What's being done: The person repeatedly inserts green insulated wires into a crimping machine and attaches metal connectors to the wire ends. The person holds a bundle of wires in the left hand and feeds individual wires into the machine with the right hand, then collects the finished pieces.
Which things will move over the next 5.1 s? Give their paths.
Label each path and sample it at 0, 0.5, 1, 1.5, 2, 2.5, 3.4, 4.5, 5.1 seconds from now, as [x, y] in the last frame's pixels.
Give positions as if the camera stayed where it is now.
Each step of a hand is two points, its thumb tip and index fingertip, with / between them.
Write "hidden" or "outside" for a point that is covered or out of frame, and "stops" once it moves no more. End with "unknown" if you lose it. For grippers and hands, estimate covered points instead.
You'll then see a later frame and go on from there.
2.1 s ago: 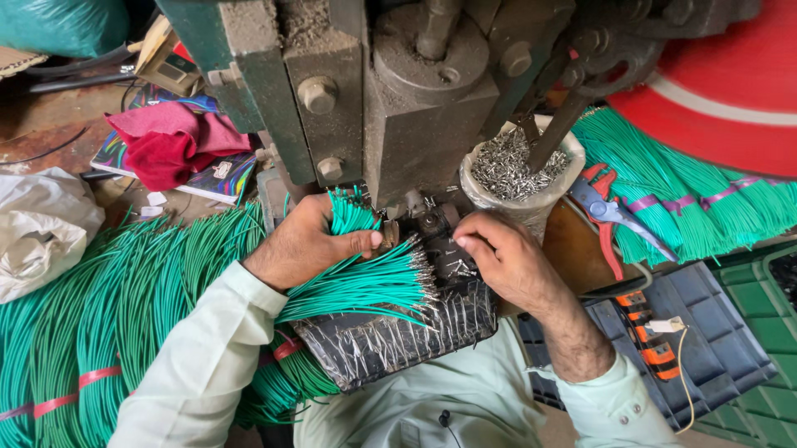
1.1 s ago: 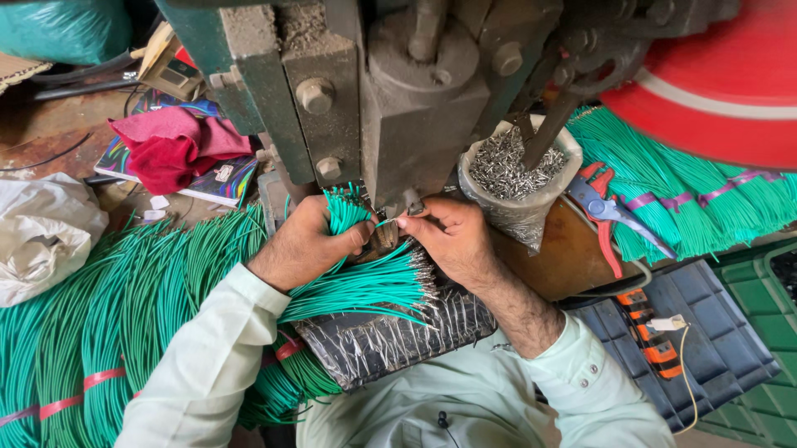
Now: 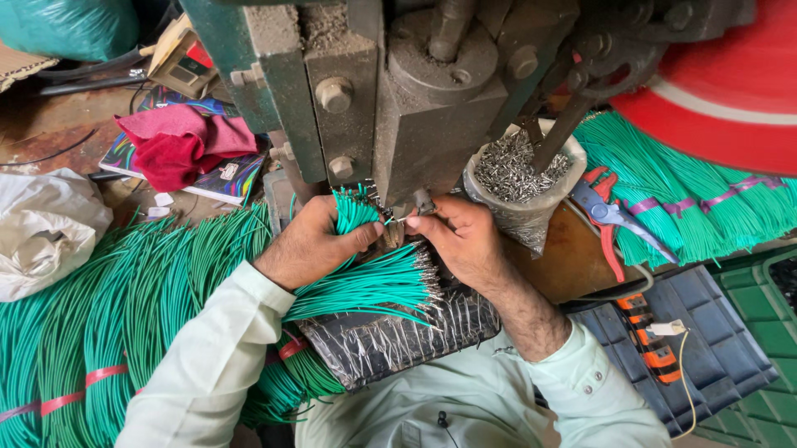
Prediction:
right hand: [412, 222]/[409, 216] [413, 230]/[408, 221] [452, 273]/[451, 264] [440, 224]/[433, 217] [409, 224]/[410, 220] [448, 250]/[439, 243] [416, 223]/[411, 216] [447, 233]/[442, 229] [410, 222]/[405, 215]

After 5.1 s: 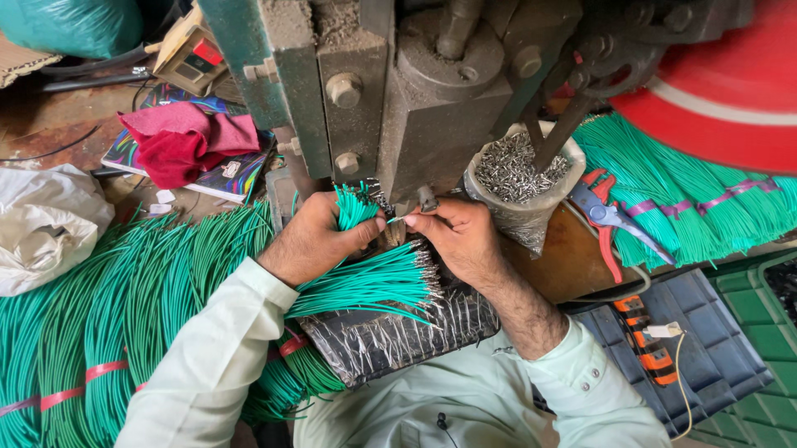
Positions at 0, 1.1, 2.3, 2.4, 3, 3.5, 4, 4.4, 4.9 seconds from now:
right hand: [411, 221]/[406, 214] [432, 222]/[424, 215] [466, 262]/[466, 254] [461, 247]/[454, 239] [413, 221]/[413, 220] [430, 243]/[421, 233] [449, 239]/[444, 233] [414, 223]/[409, 217] [419, 236]/[412, 228]

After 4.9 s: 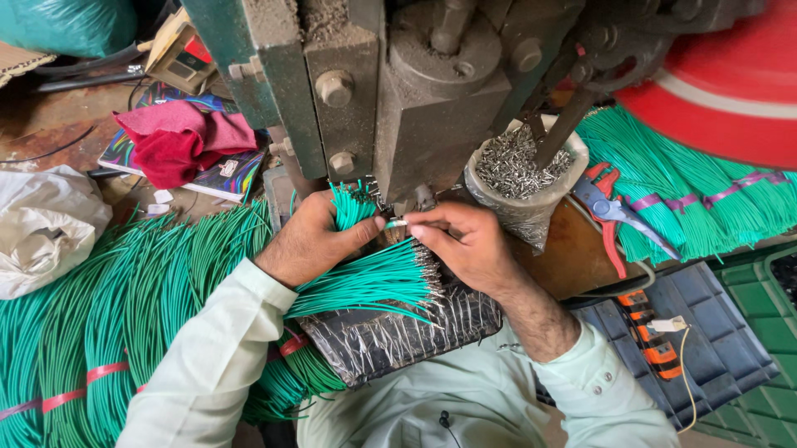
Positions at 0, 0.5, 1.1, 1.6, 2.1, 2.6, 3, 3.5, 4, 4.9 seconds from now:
small handful of metal connectors: hidden hidden hidden hidden [515, 171] [476, 225] [461, 262] hidden hidden [452, 263]
right hand: [418, 233]/[412, 226] [452, 268]/[449, 262] [414, 222]/[411, 217] [413, 225]/[408, 217] [515, 180]/[509, 165] [483, 226]/[475, 220] [472, 256]/[463, 250] [417, 220]/[411, 212] [413, 219]/[412, 218] [457, 236]/[457, 228]

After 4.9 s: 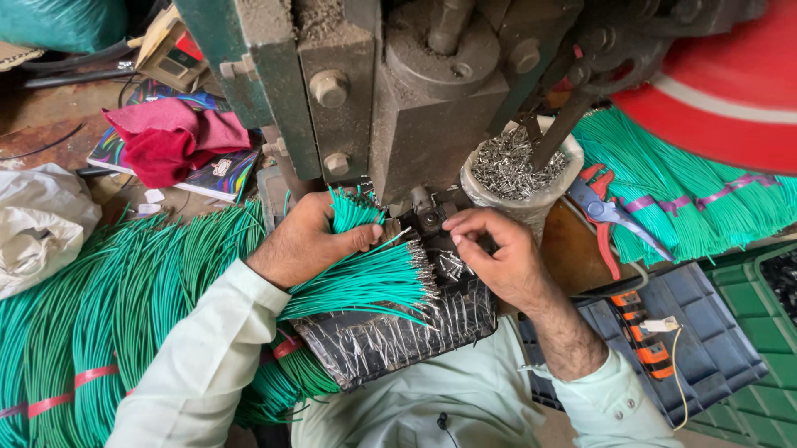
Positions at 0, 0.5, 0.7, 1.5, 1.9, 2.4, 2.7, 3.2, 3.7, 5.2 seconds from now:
right hand: [455, 238]/[455, 230] [410, 221]/[409, 217] [408, 221]/[410, 219] [450, 254]/[449, 246] [461, 220]/[452, 215] [409, 222]/[409, 220] [409, 219]/[407, 217] [451, 259]/[448, 251] [462, 225]/[452, 218] [460, 261]/[456, 249]

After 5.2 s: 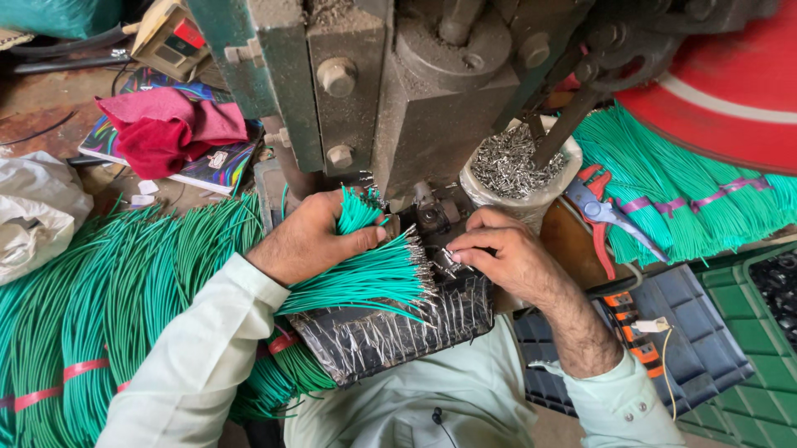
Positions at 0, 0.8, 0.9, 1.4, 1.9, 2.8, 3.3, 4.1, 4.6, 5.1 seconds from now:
left hand: [381, 239]/[375, 227] [374, 227]/[365, 237] [375, 226]/[366, 238] [373, 226]/[366, 234] [374, 233]/[381, 226] [374, 228]/[367, 238] [374, 226]/[369, 231] [379, 236]/[376, 236] [372, 227]/[367, 235] [372, 224]/[365, 233]
right hand: [458, 258]/[454, 247] [414, 215]/[411, 213] [410, 218]/[410, 215] [409, 220]/[411, 220] [422, 207]/[422, 200] [408, 216]/[411, 217] [413, 226]/[407, 221] [455, 247]/[453, 239] [415, 216]/[410, 209] [410, 218]/[407, 213]

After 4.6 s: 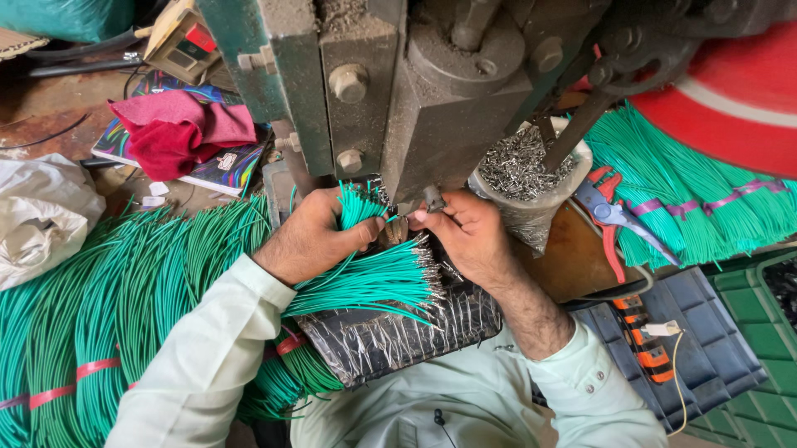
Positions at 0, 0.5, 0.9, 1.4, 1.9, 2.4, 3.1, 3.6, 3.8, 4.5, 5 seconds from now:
left hand: [378, 227]/[373, 235] [378, 224]/[371, 232] [383, 233]/[378, 234] [380, 231]/[373, 238] [379, 228]/[375, 236] [385, 241]/[384, 234] [387, 248]/[382, 247] [382, 233]/[378, 240] [381, 235]/[384, 234] [378, 228]/[375, 240] [381, 228]/[377, 238]
right hand: [421, 216]/[416, 209] [416, 218]/[414, 213] [451, 266]/[447, 256] [441, 223]/[434, 214] [413, 221]/[416, 221] [445, 249]/[440, 242] [455, 230]/[450, 226] [417, 221]/[419, 221] stops

